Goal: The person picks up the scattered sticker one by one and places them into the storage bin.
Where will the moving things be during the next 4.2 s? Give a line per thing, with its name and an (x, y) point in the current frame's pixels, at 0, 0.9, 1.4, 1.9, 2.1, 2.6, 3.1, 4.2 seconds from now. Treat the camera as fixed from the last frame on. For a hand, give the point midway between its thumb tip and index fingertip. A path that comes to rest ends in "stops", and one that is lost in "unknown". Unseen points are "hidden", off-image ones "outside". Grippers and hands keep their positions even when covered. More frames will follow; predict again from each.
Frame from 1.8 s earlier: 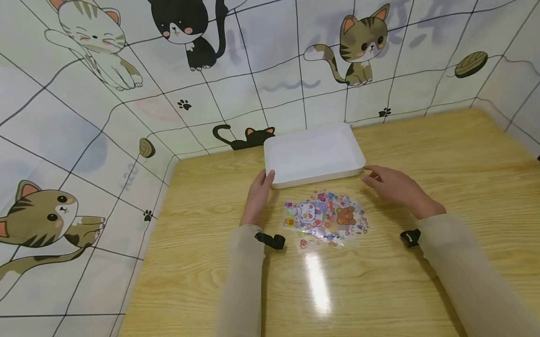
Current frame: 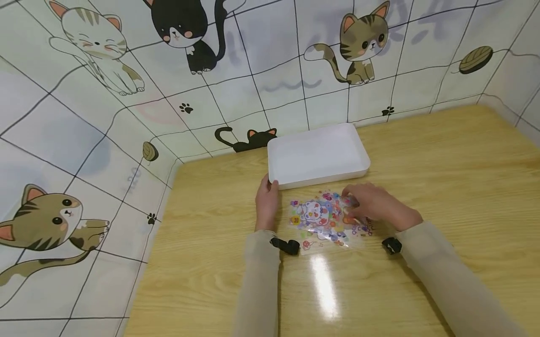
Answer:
clear sticker sheet with brown bear and white cat: (327, 213) (327, 213) (324, 211) (320, 213) (320, 212) (320, 209) (322, 202) (319, 168)
right hand: (348, 205) (351, 200) (344, 202) (347, 204) (349, 206) (353, 206) (359, 198) (357, 172)

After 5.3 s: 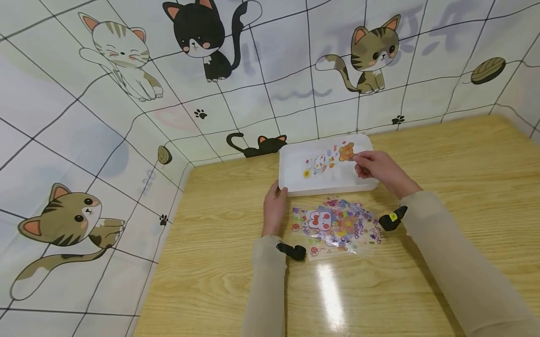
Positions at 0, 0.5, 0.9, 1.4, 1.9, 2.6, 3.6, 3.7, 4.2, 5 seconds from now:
right hand: (357, 160) (358, 156) (360, 156) (362, 157) (362, 156) (363, 154) (366, 152) (365, 153) (364, 153) (355, 156)

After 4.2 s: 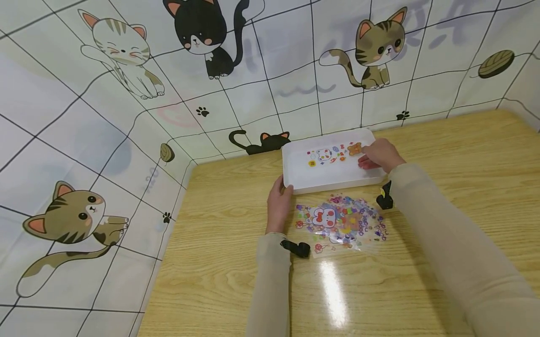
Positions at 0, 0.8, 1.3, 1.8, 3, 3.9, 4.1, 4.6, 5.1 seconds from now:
right hand: (369, 150) (359, 153) (359, 152) (367, 161) (365, 182) (356, 208) (357, 210) (361, 207) (365, 202)

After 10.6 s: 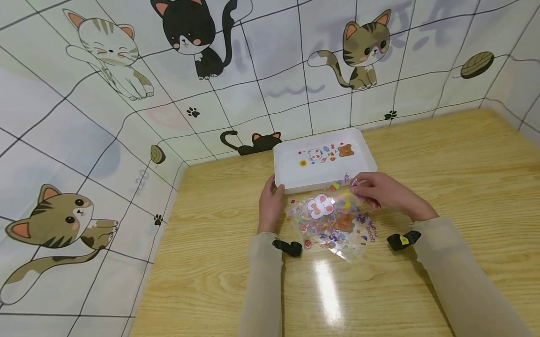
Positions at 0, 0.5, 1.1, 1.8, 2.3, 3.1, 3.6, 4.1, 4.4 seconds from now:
clear sticker sheet with red-bowed bunny: (328, 202) (326, 187) (327, 179) (326, 173) (327, 168) (328, 161) (330, 158) (332, 148) (325, 150)
right hand: (355, 190) (357, 177) (362, 171) (359, 168) (357, 162) (355, 155) (357, 151) (358, 149) (351, 150)

